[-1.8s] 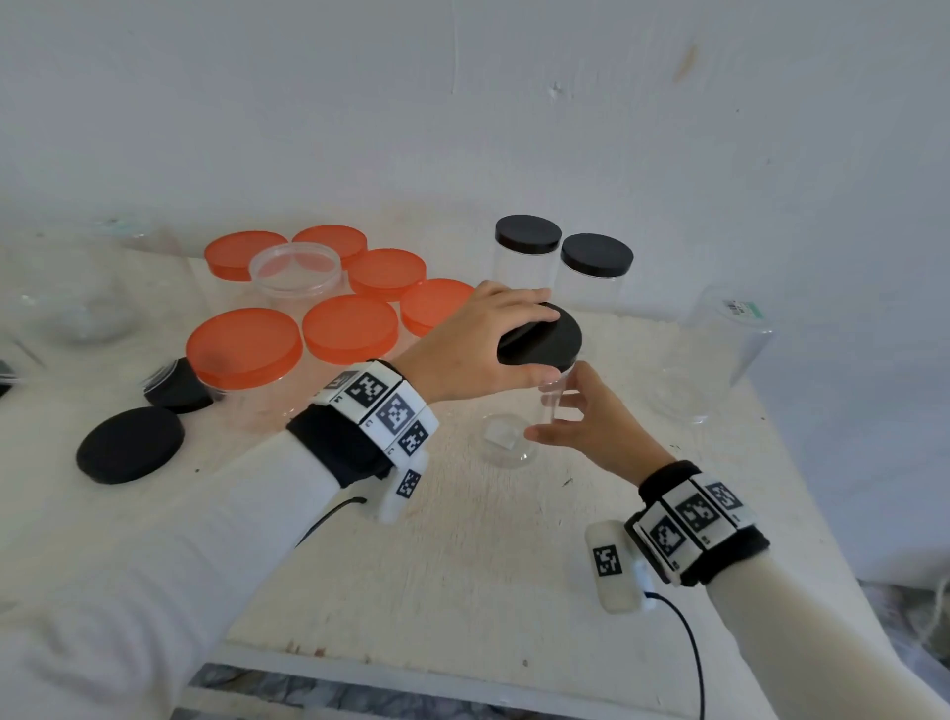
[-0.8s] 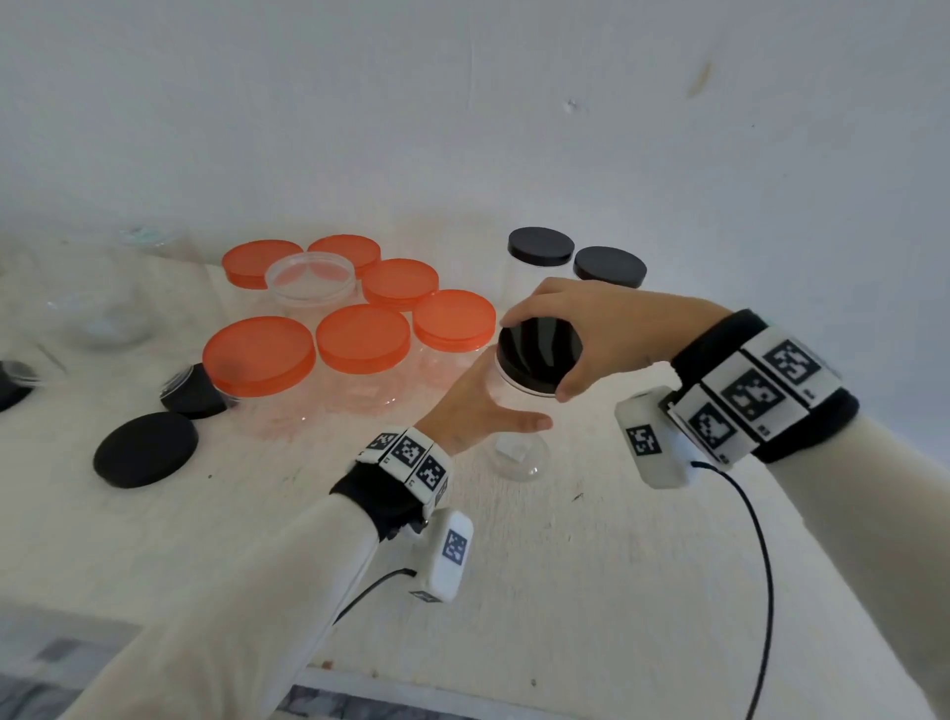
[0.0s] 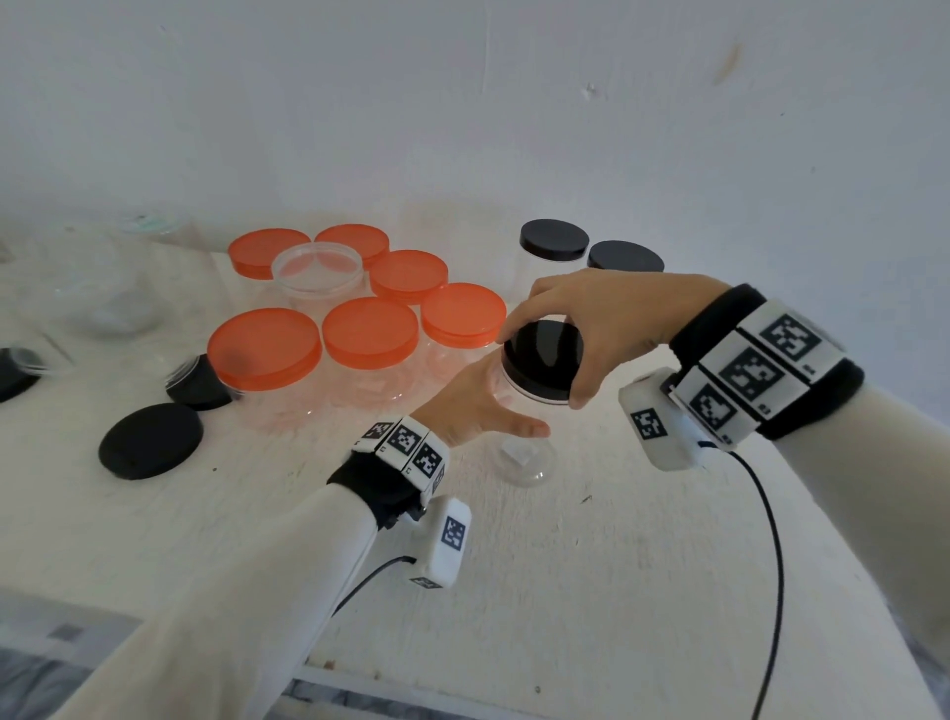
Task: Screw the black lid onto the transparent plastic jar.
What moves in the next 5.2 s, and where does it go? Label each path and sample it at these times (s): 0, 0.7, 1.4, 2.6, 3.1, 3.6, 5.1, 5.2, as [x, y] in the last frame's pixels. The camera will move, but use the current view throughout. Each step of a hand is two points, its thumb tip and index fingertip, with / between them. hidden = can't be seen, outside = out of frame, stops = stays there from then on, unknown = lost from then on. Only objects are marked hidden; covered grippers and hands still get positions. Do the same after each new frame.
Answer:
black screw lid: [545, 358] [543, 362] [548, 361] [544, 363] [547, 365] [544, 366] [563, 350] [567, 335]
tall transparent plastic jar: [530, 426] [530, 428] [532, 428] [531, 431] [532, 433] [531, 432] [548, 413] [554, 397]
left hand: [548, 430]/[549, 349] [551, 430]/[548, 350] [545, 432]/[547, 351] [542, 433]/[548, 350] [550, 435]/[548, 351] [545, 435]/[544, 352] [497, 355]/[502, 317] [493, 351]/[499, 311]
right hand: [560, 405]/[495, 339] [555, 413]/[487, 353] [517, 395]/[498, 334] [554, 418]/[493, 340] [557, 408]/[492, 346] [547, 415]/[499, 343] [560, 398]/[532, 310] [564, 384]/[544, 303]

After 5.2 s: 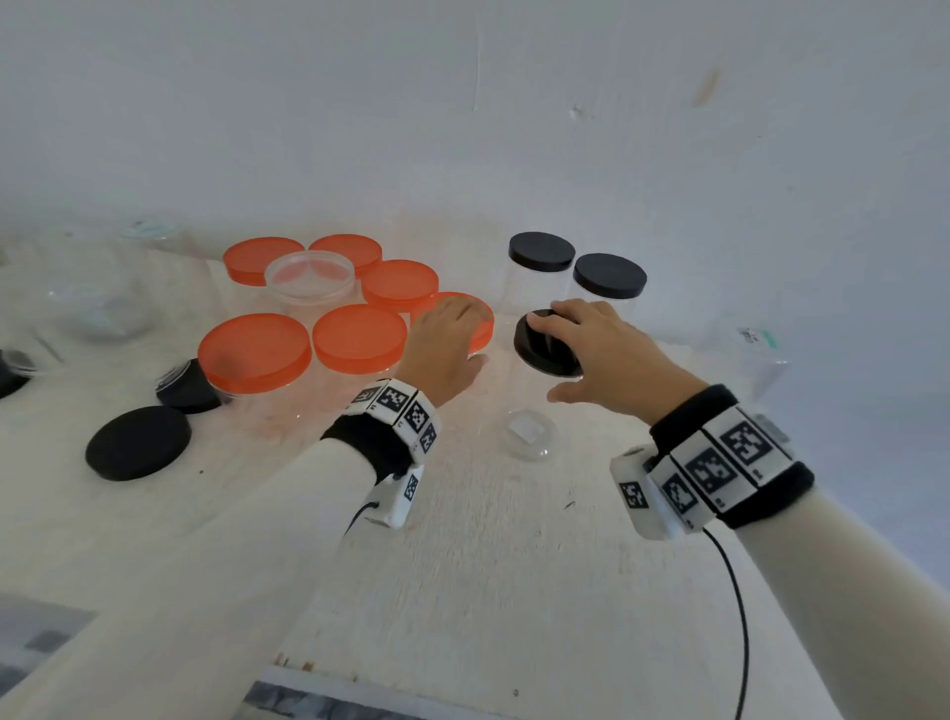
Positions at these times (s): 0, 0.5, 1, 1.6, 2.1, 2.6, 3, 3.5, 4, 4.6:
black screw lid: [549, 343] [555, 305] [546, 290] [554, 287] stops
tall transparent plastic jar: [537, 404] [544, 364] [537, 347] stops
tall transparent plastic jar: [742, 365] [742, 365] [742, 365] [742, 365] [742, 365] [754, 403] [686, 451] [426, 383] [212, 371] [184, 399]
black screw lid: [138, 442] [138, 442] [138, 442] [138, 442] [138, 442] [138, 442] [138, 442] [147, 442] [156, 442] [121, 418]
left hand: [479, 359]/[485, 319] [478, 336]/[485, 311] [474, 338]/[484, 313] [476, 339]/[483, 313] [475, 340]/[482, 315] [482, 337]/[482, 313] [487, 338]/[490, 299] [194, 433]/[200, 403] [156, 483]/[173, 403] [111, 466]/[159, 382]
right hand: [546, 391]/[528, 312] [551, 357]/[543, 291] [542, 341]/[541, 284] [608, 333]/[617, 291] [704, 359]/[720, 309] [688, 411]/[701, 318] [651, 461]/[659, 357] [478, 428]/[493, 327] [336, 437]/[355, 333] [290, 466]/[328, 397]

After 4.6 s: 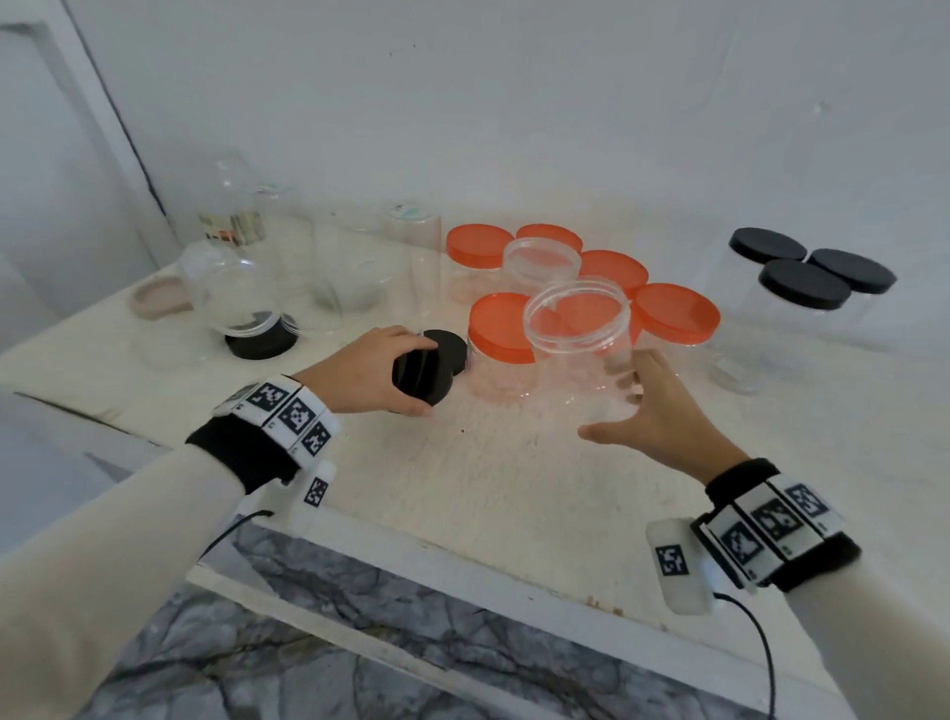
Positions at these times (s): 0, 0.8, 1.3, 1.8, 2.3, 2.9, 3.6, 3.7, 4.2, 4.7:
tall transparent plastic jar: [580, 356] [621, 388] [621, 406] [618, 401] [607, 403] [600, 403] stops
black screw lid: [422, 374] [574, 306] [645, 341] [634, 338] [629, 338] [621, 341] [623, 342] [623, 342] [617, 341] [615, 340]
left hand: [437, 414]/[437, 346] [588, 341]/[594, 281] [653, 376]/[665, 319] [636, 401]/[615, 285] [637, 400]/[615, 319] [613, 402]/[618, 329] [631, 399]/[625, 323] stops
right hand: [576, 430]/[604, 371] [604, 425]/[634, 377] [606, 426]/[638, 386] [657, 392]/[672, 328] [634, 381]/[582, 293] [642, 384]/[567, 322] [581, 357]/[607, 313] [585, 365]/[601, 316] [641, 391]/[570, 327] [612, 386]/[573, 316]

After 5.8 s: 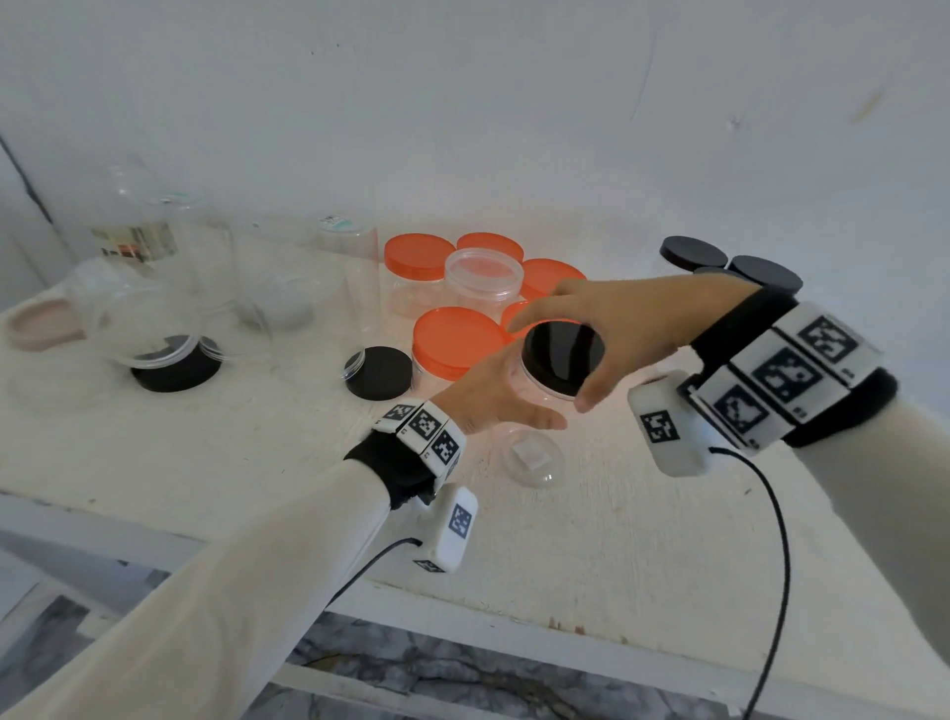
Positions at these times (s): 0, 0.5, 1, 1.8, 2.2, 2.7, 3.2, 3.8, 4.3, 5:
tall transparent plastic jar: [543, 429] [543, 432] [546, 433] [549, 437] [551, 439] [551, 441] [549, 440] [551, 441] [551, 443] [593, 448]
black screw lid: [564, 356] [567, 359] [569, 360] [573, 366] [577, 369] [574, 370] [572, 371] [575, 372] [574, 373] [618, 382]
left hand: [575, 420]/[569, 338] [575, 420]/[572, 343] [574, 423]/[573, 345] [576, 427]/[573, 346] [577, 430]/[572, 347] [577, 432]/[573, 351] [581, 434]/[576, 351] [577, 436]/[571, 349] [578, 436]/[578, 354] [577, 448]/[585, 365]
right hand: [568, 410]/[514, 336] [573, 411]/[515, 347] [577, 410]/[519, 344] [549, 402]/[523, 329] [540, 394]/[535, 335] [562, 410]/[525, 337] [575, 415]/[523, 348] [537, 396]/[536, 340] [557, 409]/[519, 340] [589, 406]/[569, 342]

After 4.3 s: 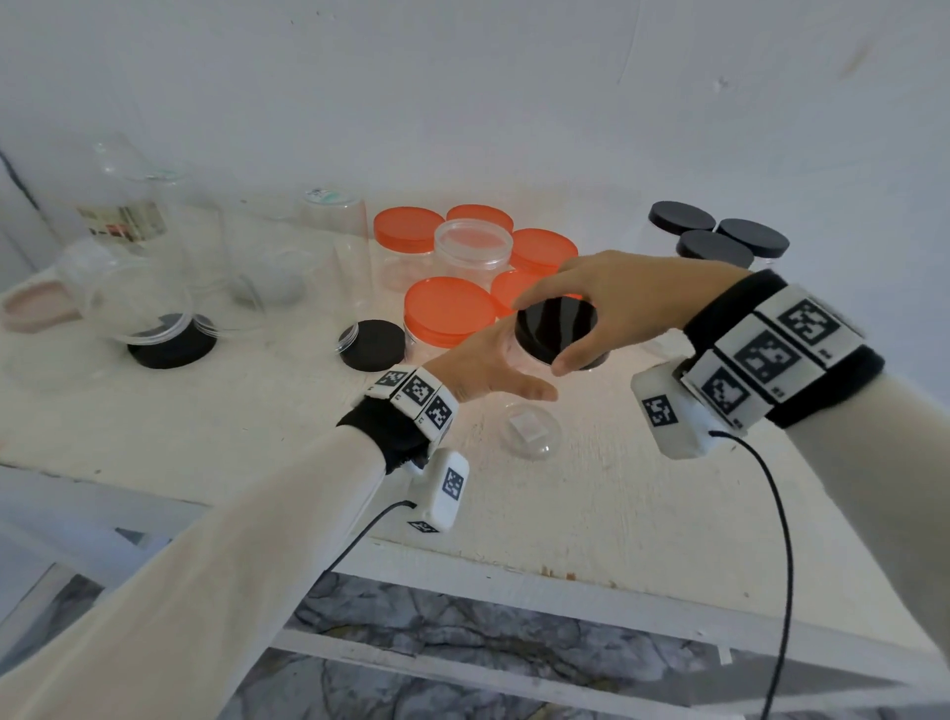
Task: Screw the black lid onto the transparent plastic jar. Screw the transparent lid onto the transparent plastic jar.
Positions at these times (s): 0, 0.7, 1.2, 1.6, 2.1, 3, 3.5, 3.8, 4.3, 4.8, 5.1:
tall transparent plastic jar: [540, 402] [581, 405] [694, 384] [737, 358] [750, 339] stops
black screw lid: [560, 331] [601, 339] [721, 326] [758, 301] [766, 284] [781, 284] stops
wide jar with orange lid: [447, 325] [447, 325] [447, 325] [447, 325] [447, 325] [457, 327] [517, 348] [581, 351] [600, 351] [586, 326] [586, 326]
jar with orange lid: [509, 292] [509, 292] [509, 292] [509, 292] [509, 292] [532, 311] [596, 356] [661, 367] [680, 365] [699, 363] [699, 363]
left hand: [565, 392]/[565, 316] [566, 406]/[573, 328] [563, 347]/[560, 288] [549, 327]/[546, 279] [547, 333]/[547, 287] [461, 346]/[439, 288] [515, 367]/[513, 312] [579, 368]/[579, 317] [597, 367]/[593, 310] [390, 306]/[378, 265] [311, 297]/[232, 250]
right hand: [544, 366]/[506, 301] [576, 363]/[556, 304] [712, 385]/[704, 292] [738, 345]/[763, 278] [747, 325]/[781, 271] [518, 329]/[516, 277] [595, 375]/[590, 330] [658, 386]/[658, 343] [681, 377]/[689, 339] [600, 334]/[601, 302] [418, 321]/[417, 276]

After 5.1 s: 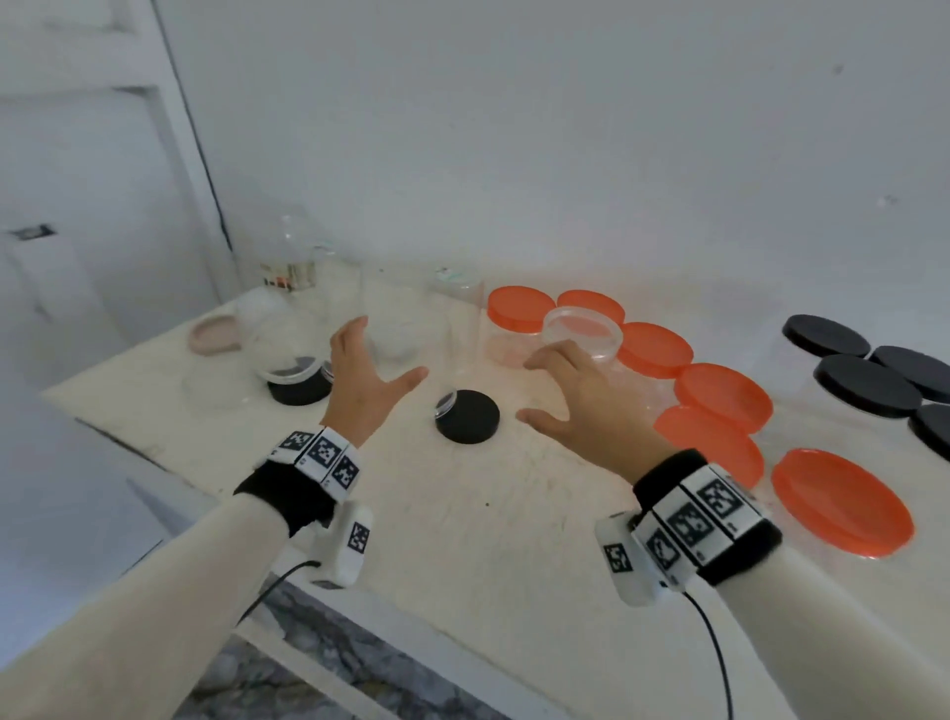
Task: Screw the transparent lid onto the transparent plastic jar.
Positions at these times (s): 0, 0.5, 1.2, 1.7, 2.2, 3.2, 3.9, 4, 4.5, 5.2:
wide transparent plastic jar: [404, 353] [417, 360] [493, 388] [507, 401] [486, 399] [519, 424] [547, 443] [546, 443] [540, 460] [536, 453]
transparent round lid: hidden hidden [381, 386] [364, 390] [363, 394] [392, 394] [472, 360] [489, 364] [554, 413] [549, 408]
left hand: [422, 368]/[365, 318] [409, 357]/[382, 318] [399, 402]/[404, 356] [367, 395]/[379, 370] [377, 412]/[389, 382] [396, 424]/[407, 378] [475, 385]/[490, 343] [489, 394]/[508, 348] [548, 451]/[570, 401] [528, 478]/[536, 363]
right hand: [516, 412]/[522, 367] [409, 381]/[426, 301] [484, 426]/[469, 321] [509, 442]/[497, 337] [489, 437]/[477, 331] [516, 469]/[548, 390] [535, 483]/[580, 416] [545, 466]/[579, 414] [545, 475]/[578, 419] [565, 454]/[597, 374]

